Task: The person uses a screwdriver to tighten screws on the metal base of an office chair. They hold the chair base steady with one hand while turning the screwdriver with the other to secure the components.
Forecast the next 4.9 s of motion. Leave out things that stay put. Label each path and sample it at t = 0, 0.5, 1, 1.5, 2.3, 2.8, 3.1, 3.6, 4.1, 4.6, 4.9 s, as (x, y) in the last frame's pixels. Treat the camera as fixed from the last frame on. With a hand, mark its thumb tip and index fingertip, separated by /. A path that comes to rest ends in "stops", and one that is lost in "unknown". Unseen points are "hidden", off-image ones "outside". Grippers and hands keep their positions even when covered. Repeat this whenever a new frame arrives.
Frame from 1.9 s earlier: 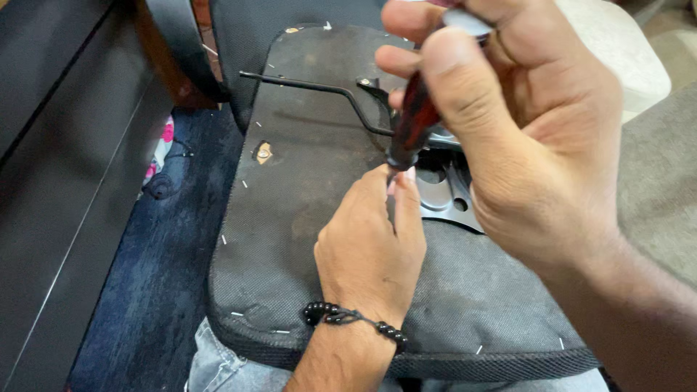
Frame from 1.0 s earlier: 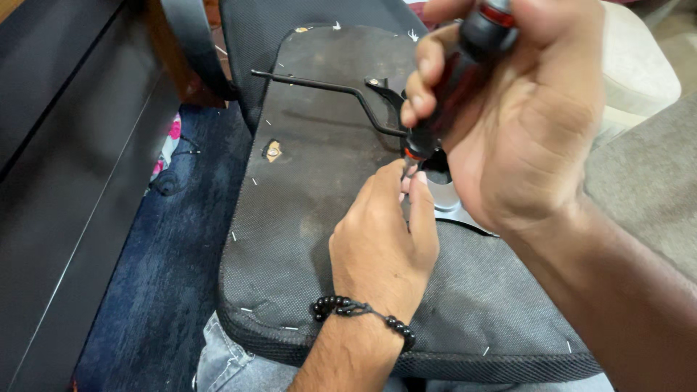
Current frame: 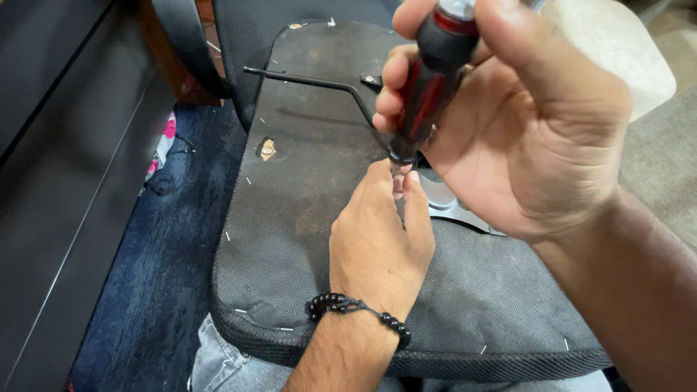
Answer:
red and black screwdriver: (421, 107) (437, 111) (438, 119) (447, 115) (437, 110) (455, 116) (457, 116) (444, 114) (447, 118) (436, 125) (440, 118)
right hand: (513, 19)/(439, 51) (491, 36)/(452, 44) (447, 41)/(458, 46) (533, 18)/(451, 52) (542, 33)/(466, 49) (518, 33)/(473, 32) (522, 12)/(470, 47) outside/(477, 44) (567, 3)/(453, 72) (489, 47)/(433, 85) outside/(411, 69)

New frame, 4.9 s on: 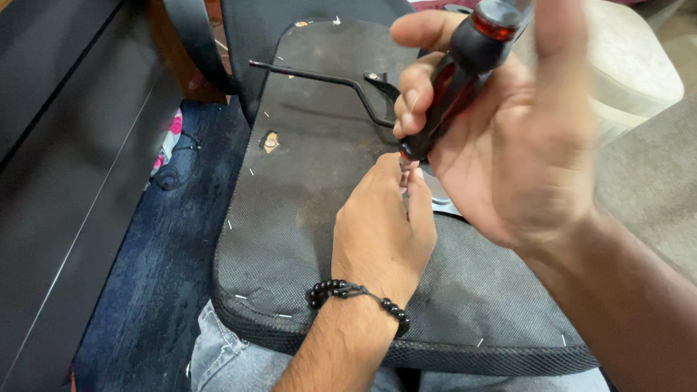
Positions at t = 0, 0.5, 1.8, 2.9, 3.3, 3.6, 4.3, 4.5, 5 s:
red and black screwdriver: (442, 107) (433, 108) (444, 111) (448, 113) (439, 112) (436, 111) (434, 111) (427, 123) (452, 107)
left hand: (418, 169)/(409, 168) (417, 171)/(409, 168) (420, 167)/(409, 165) (425, 165)/(414, 166) (420, 169)/(413, 164) (418, 176)/(412, 170) (420, 174)/(411, 183) (419, 169)/(413, 166) (423, 169)/(413, 164)
right hand: outside/(415, 55) (483, 33)/(445, 49) (494, 35)/(450, 65) (575, 31)/(425, 89) (572, 36)/(413, 106) (574, 43)/(423, 123) (567, 35)/(412, 106) (514, 72)/(446, 100) (563, 39)/(504, 62)

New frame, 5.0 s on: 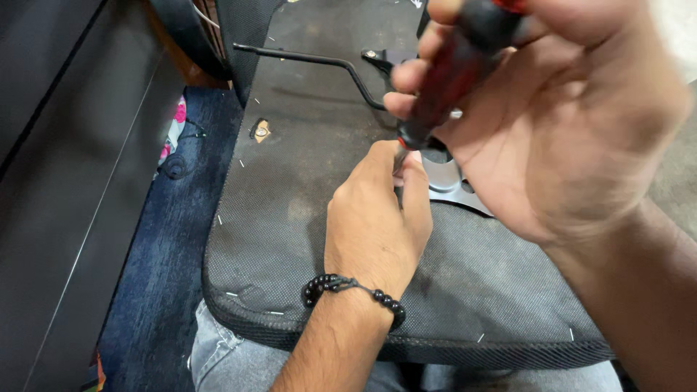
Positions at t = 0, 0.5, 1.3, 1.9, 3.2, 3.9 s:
red and black screwdriver: (439, 91) (432, 91) (419, 72) (429, 76) (421, 75) (465, 104)
left hand: (415, 159)/(406, 154) (409, 155)/(402, 132) (402, 149)/(392, 145) (405, 150)/(396, 143) (398, 156)/(392, 147) (415, 165)/(415, 140)
right hand: (553, 5)/(489, 38) outside/(462, 24) outside (469, 24)/outside (486, 6)/(476, 33) outside/(530, 7)

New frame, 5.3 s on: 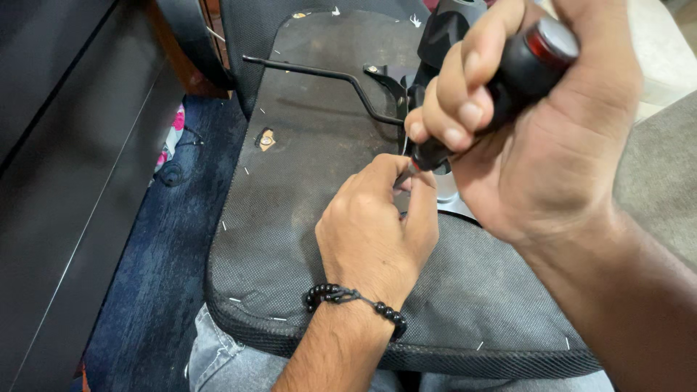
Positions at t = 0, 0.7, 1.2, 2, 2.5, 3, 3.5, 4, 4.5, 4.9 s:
red and black screwdriver: (466, 122) (482, 128) (461, 125) (445, 94) (451, 112) (456, 119) (455, 104) (445, 99) (431, 94) (398, 106)
left hand: (423, 174)/(411, 173) (428, 177)/(419, 171) (444, 178)/(420, 181) (428, 162)/(417, 166) (424, 170)/(407, 182) (425, 179)/(416, 176) (421, 173)/(413, 159) (420, 160)/(414, 153) (412, 160)/(401, 161) (414, 160)/(398, 160)
right hand: (580, 14)/(499, 109) (682, 9)/(530, 99) (614, 10)/(496, 127) outside/(493, 26) (508, 29)/(456, 68) (499, 42)/(446, 52) (456, 34)/(429, 111) (506, 45)/(458, 47) outside (413, 43)/(400, 21)

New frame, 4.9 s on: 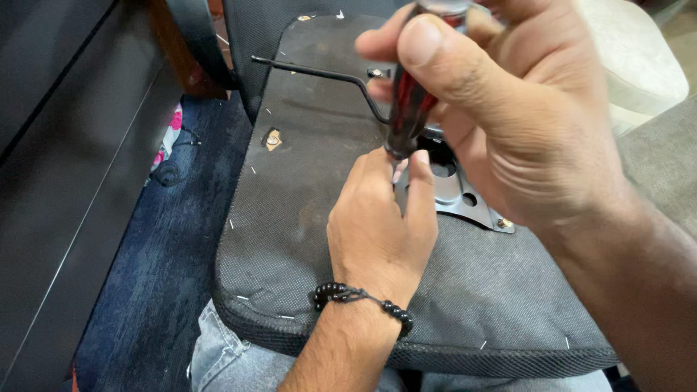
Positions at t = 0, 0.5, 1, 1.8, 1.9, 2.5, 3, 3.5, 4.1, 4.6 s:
red and black screwdriver: (411, 107) (461, 97) (465, 105) (466, 109) (448, 101) (470, 108) (443, 108) (457, 104) (466, 111) (430, 104)
left hand: (422, 161)/(405, 161) (427, 159)/(416, 149) (427, 166)/(419, 159) (422, 168)/(416, 163) (420, 160)/(414, 155) (422, 168)/(418, 160) (420, 167)/(414, 158) (419, 170)/(414, 159) (423, 174)/(416, 170) (418, 163)/(413, 162)
right hand: (436, 44)/(423, 23) outside/(485, 24) (473, 11)/(465, 21) (465, 12)/(465, 31) (475, 11)/(453, 29) (457, 18)/(479, 36) (426, 66)/(451, 28) (492, 2)/(448, 62) (443, 35)/(451, 69) (531, 30)/(436, 70)

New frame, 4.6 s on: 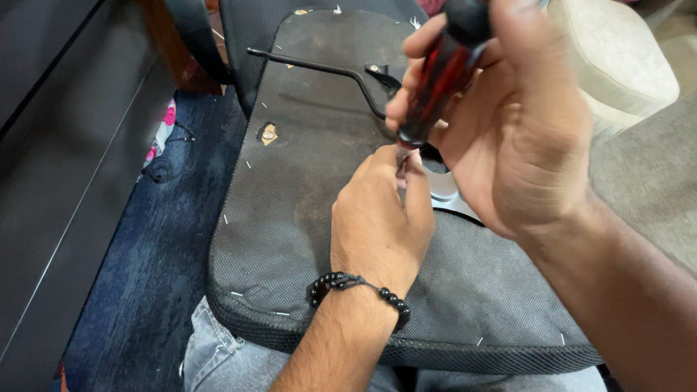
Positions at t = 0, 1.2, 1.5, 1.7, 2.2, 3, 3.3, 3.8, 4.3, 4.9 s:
red and black screwdriver: (429, 98) (433, 102) (435, 100) (437, 101) (442, 102) (432, 107) (432, 107) (434, 108) (441, 109) (443, 112)
left hand: (416, 158)/(410, 158) (416, 167)/(410, 159) (418, 166)/(409, 171) (418, 166)/(411, 167) (419, 166)/(411, 167) (418, 159)/(414, 168) stops
right hand: (530, 22)/(435, 63) outside/(399, 66) outside/(399, 72) outside/(403, 75) outside/(422, 52) (487, 63)/(458, 39) (485, 55)/(453, 42) (490, 60)/(462, 44) (504, 61)/(464, 46) (510, 64)/(463, 50)

